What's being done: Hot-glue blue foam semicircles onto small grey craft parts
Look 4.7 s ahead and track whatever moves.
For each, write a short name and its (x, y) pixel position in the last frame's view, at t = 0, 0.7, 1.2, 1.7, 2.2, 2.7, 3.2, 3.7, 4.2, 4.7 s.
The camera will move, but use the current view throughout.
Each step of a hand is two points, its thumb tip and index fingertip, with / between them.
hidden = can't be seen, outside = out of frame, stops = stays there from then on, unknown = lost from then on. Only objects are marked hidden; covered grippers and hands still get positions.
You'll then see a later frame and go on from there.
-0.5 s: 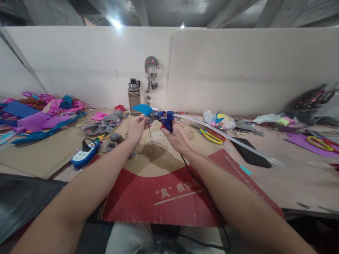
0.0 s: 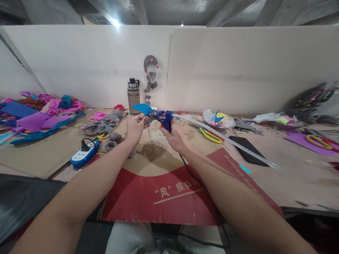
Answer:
blue foam and grey yarn crescent craft piece: (144, 111) (143, 110) (142, 110) (144, 110) (144, 110) (142, 109) (141, 108) (144, 109) (155, 113) (155, 114)
blue hot glue gun: (165, 117) (168, 116) (169, 116) (167, 117) (167, 116) (170, 116) (173, 116) (170, 132) stops
left hand: (148, 117)/(148, 119) (147, 115)/(146, 117) (146, 114)/(146, 117) (148, 115)/(147, 118) (147, 115)/(148, 117) (146, 114)/(146, 116) (145, 113)/(144, 116) (148, 115)/(147, 117) (156, 120)/(156, 119) (158, 119)/(156, 122)
right hand: (162, 127)/(161, 119) (165, 125)/(164, 118) (166, 125)/(165, 117) (163, 126)/(163, 119) (163, 126)/(163, 119) (165, 125)/(166, 119) (168, 124)/(168, 120) (172, 133)/(175, 132) (157, 126)/(161, 126) (167, 120)/(167, 122)

